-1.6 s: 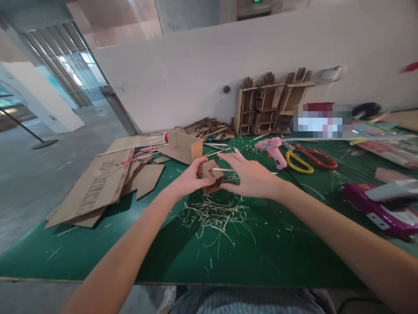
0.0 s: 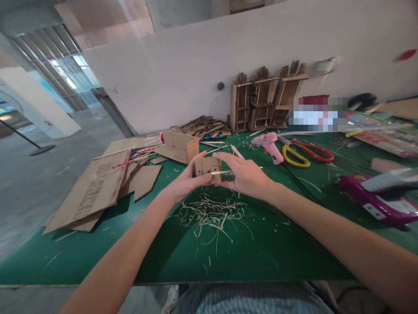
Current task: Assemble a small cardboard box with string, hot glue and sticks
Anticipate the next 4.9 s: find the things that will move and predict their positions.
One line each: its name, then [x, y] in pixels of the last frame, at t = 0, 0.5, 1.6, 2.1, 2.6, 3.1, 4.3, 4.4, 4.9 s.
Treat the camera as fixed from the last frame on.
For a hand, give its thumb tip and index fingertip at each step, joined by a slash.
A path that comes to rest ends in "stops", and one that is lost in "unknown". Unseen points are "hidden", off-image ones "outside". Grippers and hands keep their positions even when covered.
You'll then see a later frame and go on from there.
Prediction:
left hand: [211, 174]/[206, 151] [211, 176]/[208, 153] [211, 187]/[205, 151] [212, 187]/[202, 150] [212, 175]/[207, 156] [205, 170]/[201, 167] [214, 185]/[206, 150] [214, 187]/[206, 150] [217, 186]/[211, 159]
right hand: [217, 183]/[212, 156] [216, 182]/[212, 156] [217, 183]/[214, 157] [217, 183]/[216, 155] [215, 183]/[219, 156] [212, 182]/[218, 165] [219, 182]/[215, 160] stops

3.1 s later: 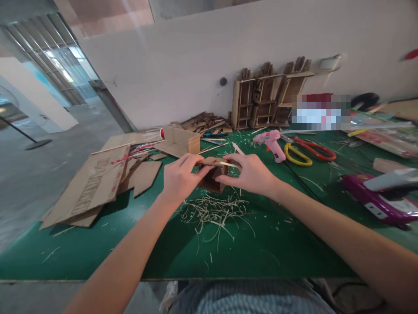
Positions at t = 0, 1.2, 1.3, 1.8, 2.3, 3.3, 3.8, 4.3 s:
pale wooden stick: [243, 167] [243, 166] [244, 166] [244, 168] [267, 138] [241, 123] [218, 122] [224, 121]
left hand: [209, 166]/[204, 163] [217, 182]/[209, 145] [217, 184]/[210, 146] [220, 183]/[215, 155] [218, 183]/[211, 157] [221, 189]/[217, 164] stops
right hand: [216, 178]/[221, 161] [223, 179]/[218, 157] [224, 178]/[217, 158] [224, 180]/[219, 157] [276, 111]/[251, 139] [255, 65]/[231, 130] [209, 73]/[207, 132] [220, 73]/[213, 131]

